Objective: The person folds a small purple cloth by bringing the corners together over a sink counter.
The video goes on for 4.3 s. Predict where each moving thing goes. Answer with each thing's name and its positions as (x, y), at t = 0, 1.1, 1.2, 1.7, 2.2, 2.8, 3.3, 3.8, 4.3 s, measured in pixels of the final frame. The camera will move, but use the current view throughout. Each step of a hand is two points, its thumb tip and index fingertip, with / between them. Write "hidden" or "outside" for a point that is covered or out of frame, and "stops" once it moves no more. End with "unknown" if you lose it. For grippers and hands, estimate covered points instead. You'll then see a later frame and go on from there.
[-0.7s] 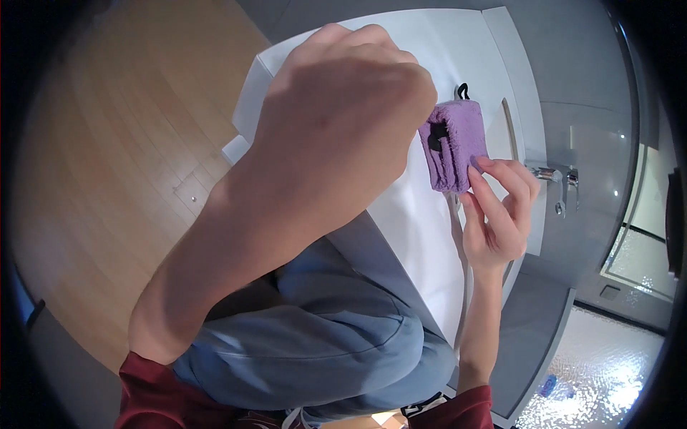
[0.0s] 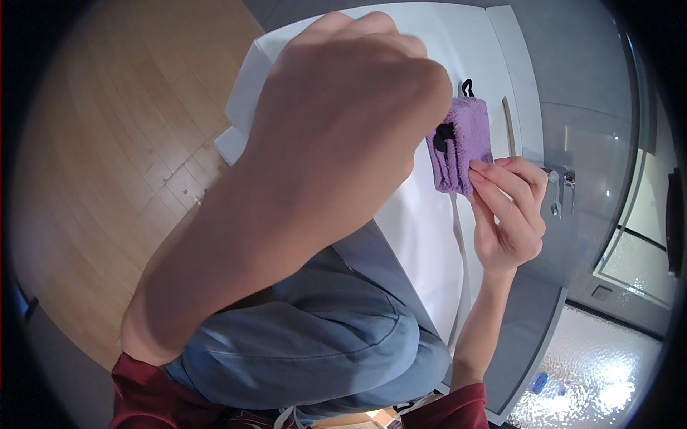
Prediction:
left hand: (423, 102)/(436, 95) (436, 198)/(443, 198) (433, 198)/(440, 201) (433, 202)/(438, 197) (444, 196)/(451, 187) (419, 202)/(439, 182) (434, 198)/(453, 172) (438, 192)/(453, 182) (427, 206)/(447, 183)

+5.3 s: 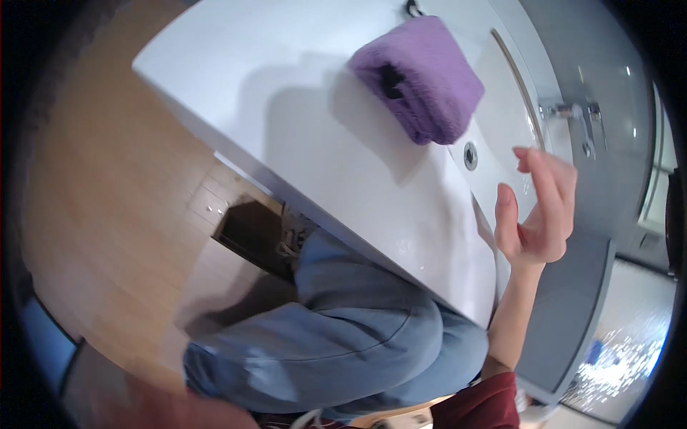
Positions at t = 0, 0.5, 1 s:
right hand: (496, 179)/(519, 147) (479, 386)/(489, 377) (320, 397)/(322, 393)

